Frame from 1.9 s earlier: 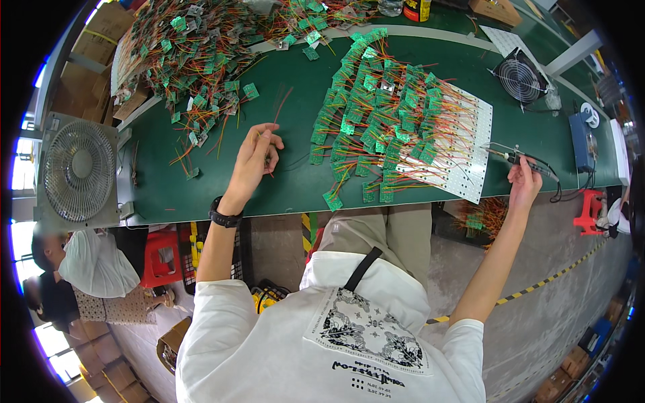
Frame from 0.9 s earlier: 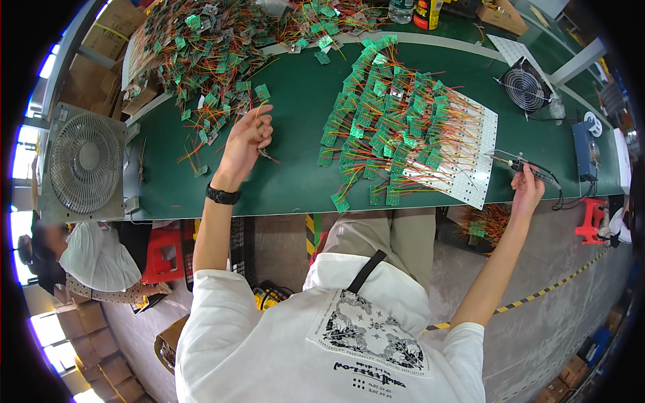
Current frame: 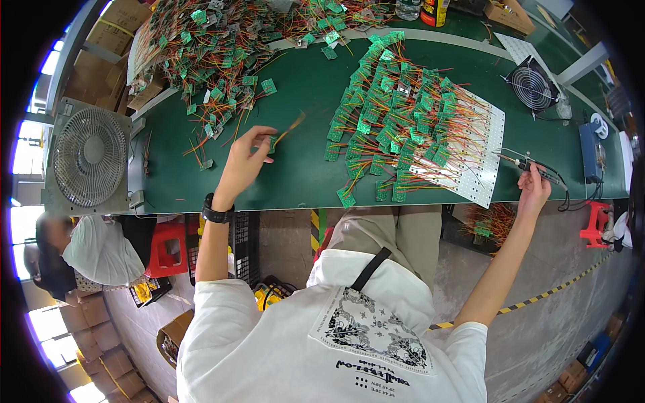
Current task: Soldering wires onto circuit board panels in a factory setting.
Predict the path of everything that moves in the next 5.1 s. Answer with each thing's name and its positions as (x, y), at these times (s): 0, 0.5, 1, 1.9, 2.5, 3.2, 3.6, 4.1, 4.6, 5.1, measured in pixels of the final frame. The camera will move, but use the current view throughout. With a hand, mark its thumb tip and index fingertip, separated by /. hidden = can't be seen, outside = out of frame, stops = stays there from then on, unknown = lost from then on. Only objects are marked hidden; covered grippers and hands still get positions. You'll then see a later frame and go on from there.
soldering iron with solder feeder: (532, 166) (531, 166) (530, 167) (529, 167) (529, 171) (529, 171) (524, 180) stops
small green circuit board with red and yellow wires: (270, 144) (281, 154) (289, 157) hidden hidden hidden hidden hidden hidden hidden
left hand: (272, 142)/(274, 133) (278, 143)/(286, 140) (290, 147)/(300, 142) (389, 92)/(393, 93) (489, 151)/(488, 155) (469, 176)/(472, 172) (461, 177)/(465, 173) stops

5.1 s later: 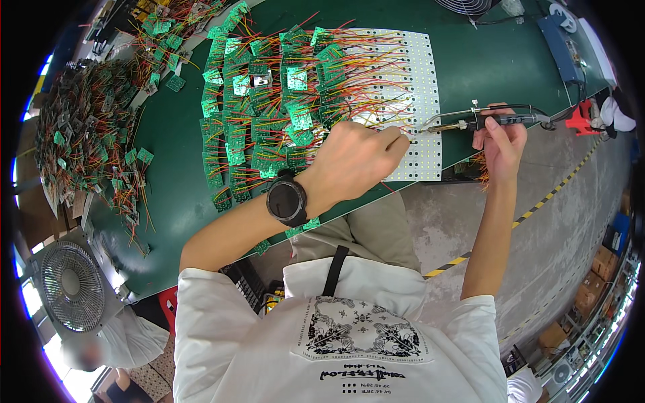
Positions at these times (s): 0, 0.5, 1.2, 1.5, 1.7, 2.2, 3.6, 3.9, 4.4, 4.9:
left hand: (387, 155)/(396, 142) (402, 153)/(398, 141) (381, 179)/(383, 171) (387, 192)/(390, 180) (402, 183)/(406, 172) (410, 160)/(408, 152) (407, 151)/(409, 144) (402, 154)/(405, 146) (396, 152)/(396, 147) (398, 153)/(398, 147)

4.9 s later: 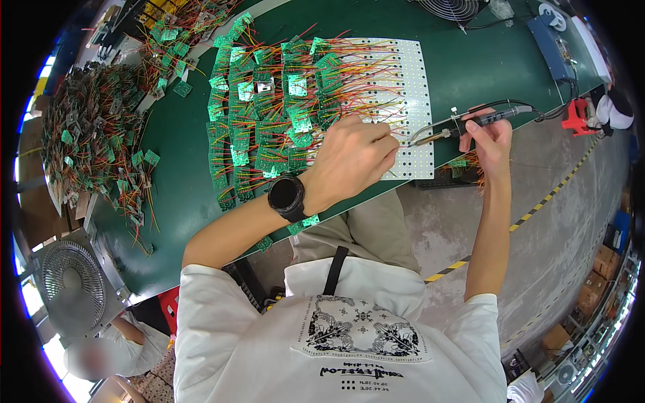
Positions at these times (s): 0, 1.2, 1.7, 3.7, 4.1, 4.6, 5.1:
soldering iron with solder feeder: (471, 124) (479, 105) (477, 105) (473, 102) (473, 103) (476, 105) (479, 108)
small green circuit board with red and yellow wires: (151, 158) (151, 158) (150, 156) (162, 178) stops
left hand: (392, 153)/(392, 148) (242, 149)/(235, 135) (156, 154)/(145, 151) (164, 220)/(154, 218) (160, 206)/(160, 211) (112, 204)/(115, 203) (329, 174)/(329, 169)
right hand: (469, 123)/(466, 114) (483, 101)/(478, 97) (481, 100)/(474, 94) stops

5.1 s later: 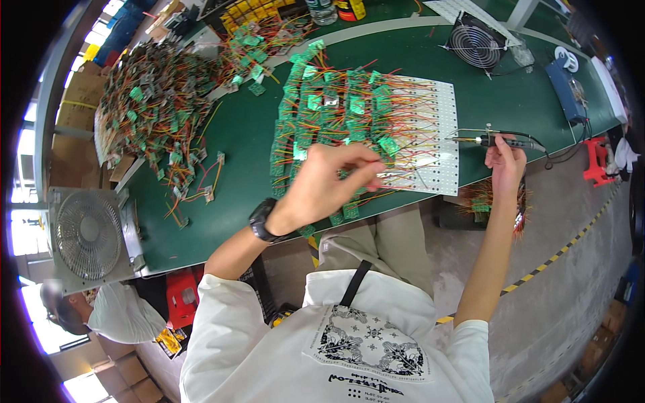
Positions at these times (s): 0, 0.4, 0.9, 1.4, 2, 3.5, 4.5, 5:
soldering iron with solder feeder: (498, 141) (497, 145) (497, 148) (496, 161) (492, 162) (498, 158) (493, 162) (492, 162)
left hand: (378, 169)/(378, 167) (431, 170)/(428, 165) (423, 181)/(425, 175) (417, 179)/(419, 173) (415, 180)/(419, 174) (416, 187)/(423, 179) (415, 181)/(419, 174) (416, 179)/(420, 172)
right hand: (500, 137)/(495, 132) (497, 140)/(494, 136) (496, 144)/(494, 140) (496, 158)/(496, 149) (491, 160)/(491, 152) (498, 157)/(496, 149) (493, 160)/(491, 153) (490, 161)/(490, 153)

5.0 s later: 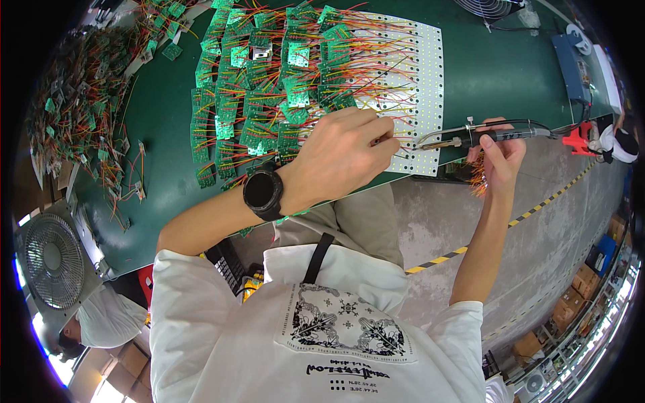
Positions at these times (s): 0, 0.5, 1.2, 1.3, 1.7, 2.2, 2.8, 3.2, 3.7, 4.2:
soldering iron with solder feeder: (485, 137) (487, 138) (499, 127) (498, 126) (495, 118) (495, 118) (500, 121) (498, 121) (494, 126) (492, 131)
small green circuit board with red and yellow wires: (141, 147) (141, 147) (141, 147) (141, 147) (137, 157) (133, 168) (171, 184) hidden hidden hidden
left hand: (383, 153)/(389, 147) (384, 155)/(390, 146) (371, 169)/(392, 147) (329, 160)/(343, 137) (144, 159)/(144, 139) (135, 167)/(136, 167) (172, 170)/(172, 164) (306, 188)/(303, 183) (388, 166)/(396, 157) (384, 164)/(387, 157)
right hand: (484, 136)/(483, 124) (485, 136)/(483, 125) (501, 124)/(496, 115) (501, 123)/(495, 114) (498, 116)/(493, 107) (499, 116)/(493, 107) (504, 118)/(496, 109) (502, 118)/(495, 109) (496, 123)/(492, 116) (495, 127)/(490, 118)

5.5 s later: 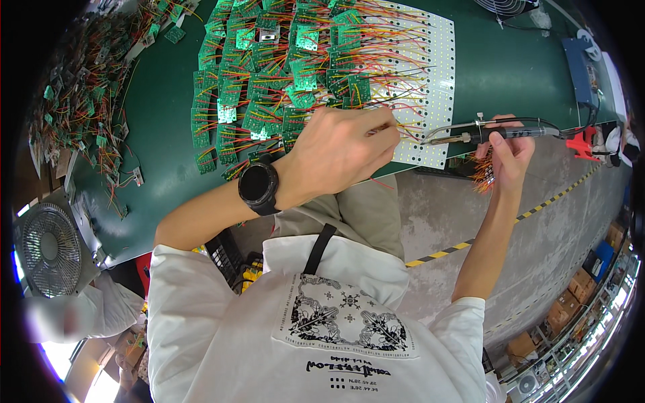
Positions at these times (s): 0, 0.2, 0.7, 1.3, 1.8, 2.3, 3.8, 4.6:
soldering iron with solder feeder: (492, 134) (492, 135) (500, 133) (499, 132) (495, 135) (490, 138) (499, 130) (502, 119)
right hand: (493, 133)/(492, 121) (493, 133)/(492, 121) (501, 132)/(498, 121) (500, 131)/(497, 120) (498, 135)/(496, 122) (492, 139)/(491, 124) (500, 130)/(498, 121) (504, 117)/(500, 107)

